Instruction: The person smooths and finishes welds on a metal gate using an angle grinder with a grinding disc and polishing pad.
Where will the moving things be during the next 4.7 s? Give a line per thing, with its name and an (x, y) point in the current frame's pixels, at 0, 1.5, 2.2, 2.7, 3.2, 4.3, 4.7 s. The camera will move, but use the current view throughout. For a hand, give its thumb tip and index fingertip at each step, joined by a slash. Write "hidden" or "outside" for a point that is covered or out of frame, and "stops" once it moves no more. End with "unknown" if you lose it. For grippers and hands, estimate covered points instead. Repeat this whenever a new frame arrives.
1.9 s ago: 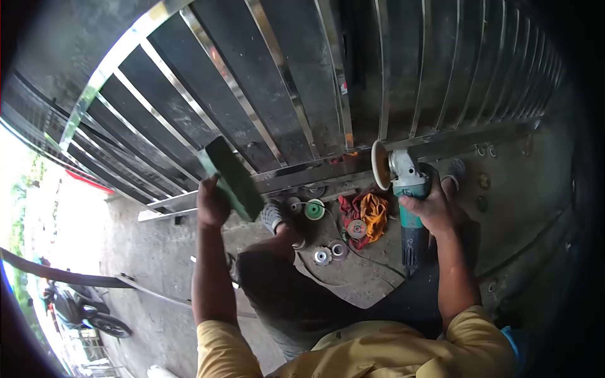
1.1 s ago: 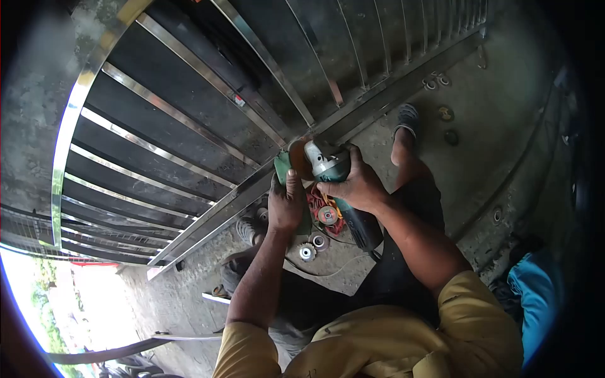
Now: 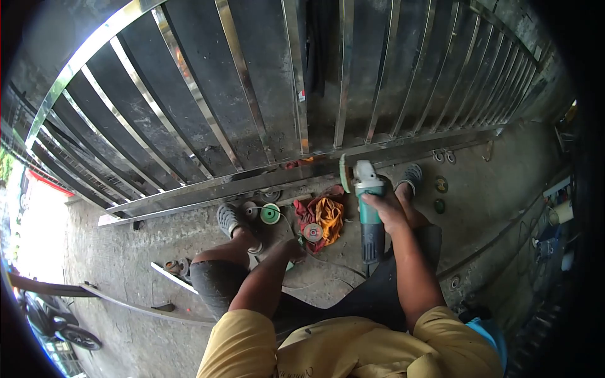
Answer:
teal angle grinder with polishing pad: (370, 208) (299, 171) (297, 174) (290, 170) (286, 170) (294, 168) (294, 168)
left hand: (309, 253)/(302, 252) (300, 204)/(293, 202) (295, 217)/(293, 216) (297, 213)/(292, 210) (297, 213)/(292, 208) (315, 187)/(280, 172) (317, 187)/(285, 172)
right hand: (364, 197)/(366, 182) (286, 163)/(300, 139) (286, 162)/(304, 141) (282, 162)/(289, 138) (280, 162)/(284, 139) (289, 148)/(287, 158) (289, 148)/(292, 154)

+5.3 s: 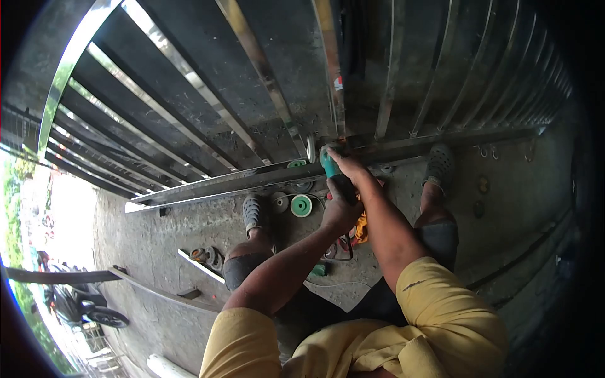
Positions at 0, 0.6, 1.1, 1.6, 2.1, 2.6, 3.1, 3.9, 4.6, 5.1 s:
teal angle grinder with polishing pad: (334, 171) (329, 167) (345, 181) (355, 174) (354, 172) (336, 163) (325, 154) (344, 162) (337, 166) (341, 166)
left hand: (362, 203)/(324, 182) (351, 200)/(316, 175) (357, 224)/(328, 189) (339, 158)/(362, 161) (332, 149)/(350, 147) (314, 145)/(334, 139) (314, 141)/(331, 133) (326, 151)/(352, 142) (314, 150)/(341, 147) (314, 147)/(339, 142)
right hand: (327, 149)/(335, 157) (326, 142)/(334, 151) (345, 160)/(338, 170) (332, 170)/(352, 140) (332, 161)/(347, 132) (318, 142)/(328, 127) (318, 140)/(322, 124) (333, 158)/(338, 132) (315, 167)/(330, 132) (319, 164)/(334, 128)

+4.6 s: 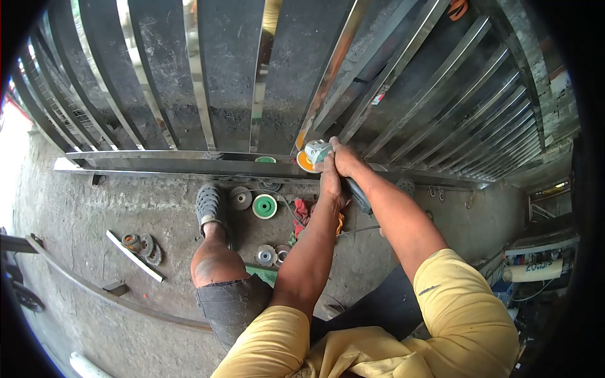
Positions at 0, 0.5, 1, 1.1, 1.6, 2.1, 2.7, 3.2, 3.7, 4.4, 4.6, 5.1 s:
teal angle grinder with polishing pad: (338, 173) (341, 173) (342, 180) (353, 184) (365, 190) (357, 181) (341, 167) (358, 209) (368, 235) (305, 287) (301, 287) (309, 263)
left hand: (327, 151)/(344, 155) (326, 148)/(346, 151) (333, 158)/(342, 163) (348, 162)/(355, 167) (366, 170)/(367, 175) (361, 161)/(347, 176) (339, 152)/(336, 157) (372, 188)/(371, 192) (258, 253)/(254, 253) (252, 265)/(247, 270) (253, 264)/(247, 267) (248, 245)/(243, 247)
right hand: (317, 168)/(335, 138) (318, 167)/(336, 137) (320, 172)/(336, 146) (333, 174)/(351, 152) (348, 183)/(363, 159) (341, 171)/(354, 156) (320, 162)/(341, 154) (347, 191)/(349, 197) (367, 225)/(363, 214) (296, 292)/(297, 264) (289, 291)/(294, 263) (298, 264)/(307, 237)

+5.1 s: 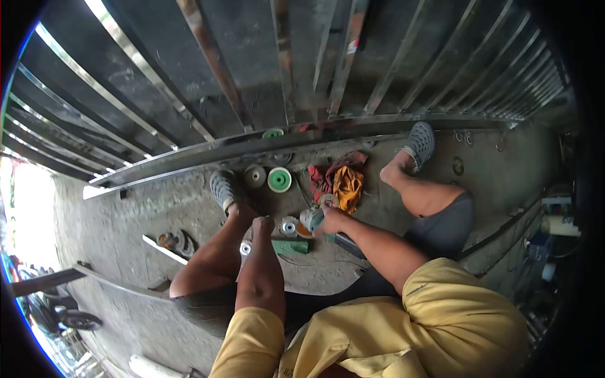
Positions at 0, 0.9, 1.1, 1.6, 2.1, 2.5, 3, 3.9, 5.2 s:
teal angle grinder with polishing pad: (328, 232) (336, 152) (337, 155) (318, 141) (317, 140) (315, 141) (319, 138) (319, 141) (317, 136)
left hand: (271, 220)/(268, 223) (342, 187)/(322, 140) (348, 181)/(331, 138) (326, 163)/(319, 137) (314, 154)/(313, 150) (311, 156)/(304, 145) (323, 149)/(320, 145) (322, 151)/(321, 151) (323, 123)/(322, 126)
right hand: (315, 235)/(323, 204) (338, 146)/(322, 150) (333, 149)/(325, 152) (306, 132)/(309, 136) (312, 130)/(322, 139) (319, 126)/(325, 143) (321, 117)/(315, 133) (315, 123)/(315, 131) (320, 154)/(327, 145)

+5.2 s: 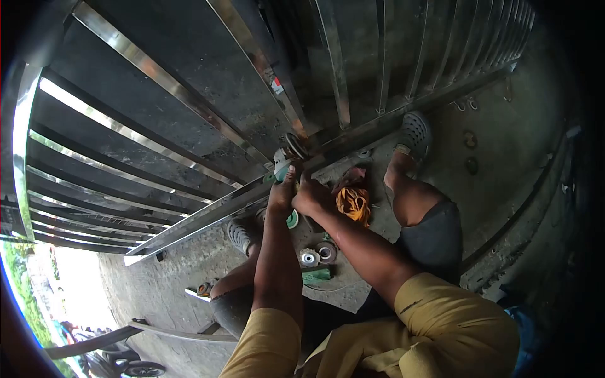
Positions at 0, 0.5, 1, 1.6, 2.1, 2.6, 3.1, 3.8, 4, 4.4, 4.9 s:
teal angle grinder with polishing pad: (292, 177) (295, 179) (312, 254) (325, 270) (336, 293) (349, 290) (345, 290) (339, 284) (326, 262) (291, 218) (292, 192)
left hand: (290, 164)/(297, 164) (291, 161)/(297, 173) (294, 235)/(303, 235) (281, 252)/(303, 250) (285, 253)/(293, 259) (286, 252)/(294, 260) (284, 251)/(294, 258) (281, 251)/(293, 257) (280, 241)/(295, 250) (272, 212)/(289, 201) (264, 177)/(285, 173)
right hand: (298, 194)/(307, 181) (293, 190)/(307, 170) (303, 269)/(316, 240) (315, 281)/(323, 254) (335, 306)/(337, 286) (343, 303)/(352, 289) (341, 304)/(351, 290) (335, 296)/(346, 283) (319, 272)/(330, 247) (297, 242)/(305, 208) (295, 221)/(305, 191)

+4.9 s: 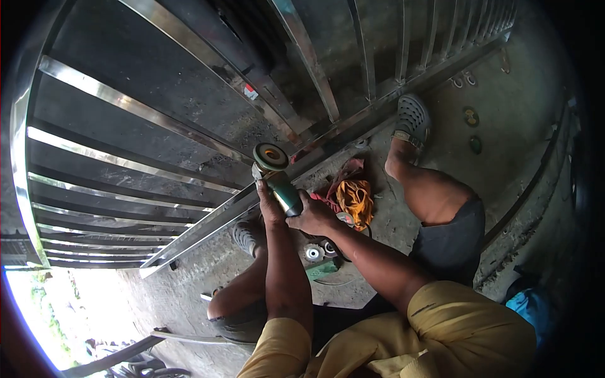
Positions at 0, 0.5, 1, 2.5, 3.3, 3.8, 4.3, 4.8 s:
teal angle grinder with polishing pad: (285, 194) (292, 187) (293, 184) (288, 181) (319, 208) (346, 203) (375, 195) (343, 155)
left hand: (256, 182)/(277, 174) (266, 172)/(285, 168) (268, 165)/(286, 165) (266, 156)/(285, 156) (297, 174)/(305, 178) (348, 208)/(356, 200) (401, 222)/(358, 199) (369, 164)/(354, 165)
right hand: (290, 223)/(299, 191) (295, 211)/(305, 185) (292, 208)/(304, 187) (283, 203)/(293, 194) (308, 224)/(310, 223) (369, 194)/(342, 204) (356, 179)/(374, 158) (324, 124)/(326, 127)

